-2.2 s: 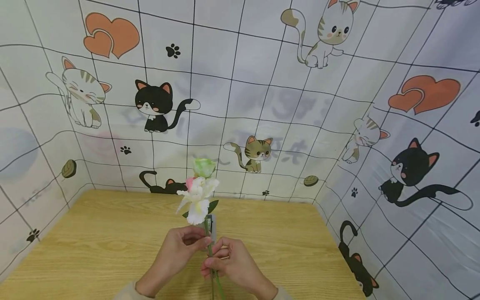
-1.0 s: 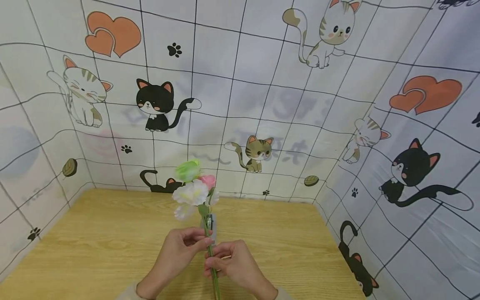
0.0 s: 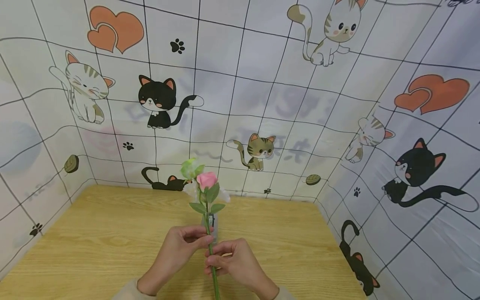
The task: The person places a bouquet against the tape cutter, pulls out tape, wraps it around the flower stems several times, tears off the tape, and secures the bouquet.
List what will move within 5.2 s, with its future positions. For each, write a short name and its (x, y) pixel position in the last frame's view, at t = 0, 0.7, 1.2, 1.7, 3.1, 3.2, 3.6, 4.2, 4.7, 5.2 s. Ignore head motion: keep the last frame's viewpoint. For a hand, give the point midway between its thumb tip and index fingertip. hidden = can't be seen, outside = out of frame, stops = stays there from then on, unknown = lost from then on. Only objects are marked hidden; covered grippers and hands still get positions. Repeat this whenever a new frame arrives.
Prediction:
bouquet of white, pink and green flowers: (205, 205) (204, 207) (202, 209) (205, 210) (221, 210) (225, 210) (245, 210) (269, 212) (283, 215) (287, 218)
left hand: (216, 236) (214, 238) (215, 240) (217, 242) (208, 235) (205, 235) (193, 233) (171, 232) (157, 228) (145, 229)
right hand: (207, 259) (208, 259) (209, 261) (210, 261) (227, 257) (231, 257) (252, 255) (276, 252) (289, 252) (294, 253)

